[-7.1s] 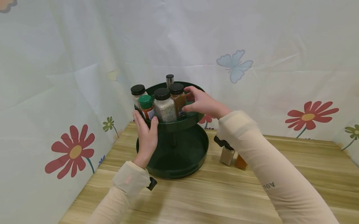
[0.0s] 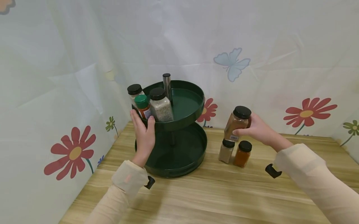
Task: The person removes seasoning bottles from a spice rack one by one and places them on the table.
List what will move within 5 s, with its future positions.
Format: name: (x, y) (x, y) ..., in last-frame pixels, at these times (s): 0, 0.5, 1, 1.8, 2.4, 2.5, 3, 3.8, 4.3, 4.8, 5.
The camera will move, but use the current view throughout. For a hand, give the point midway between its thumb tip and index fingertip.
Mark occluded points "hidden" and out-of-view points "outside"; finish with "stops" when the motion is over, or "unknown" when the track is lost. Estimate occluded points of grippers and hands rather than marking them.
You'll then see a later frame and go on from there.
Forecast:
brown spice jar with black lid: (238, 124) (244, 129) (252, 132) (262, 137) (268, 141) (268, 142) (266, 147) (262, 152) (261, 155) (259, 157) (259, 157)
right hand: (233, 125) (240, 129) (248, 132) (257, 139) (263, 143) (263, 144) (261, 147) (258, 151) (256, 155) stops

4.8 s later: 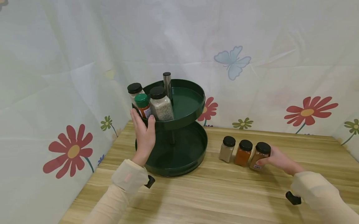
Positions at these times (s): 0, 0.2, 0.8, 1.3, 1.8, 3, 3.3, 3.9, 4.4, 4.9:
right hand: (255, 155) (255, 155) (255, 157) (256, 155) (258, 154) (258, 148) stops

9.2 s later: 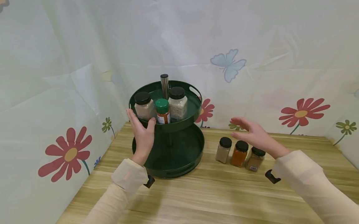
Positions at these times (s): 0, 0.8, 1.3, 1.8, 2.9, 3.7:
right hand: (232, 125) (217, 117) (208, 111) (200, 107) (185, 103) (179, 106)

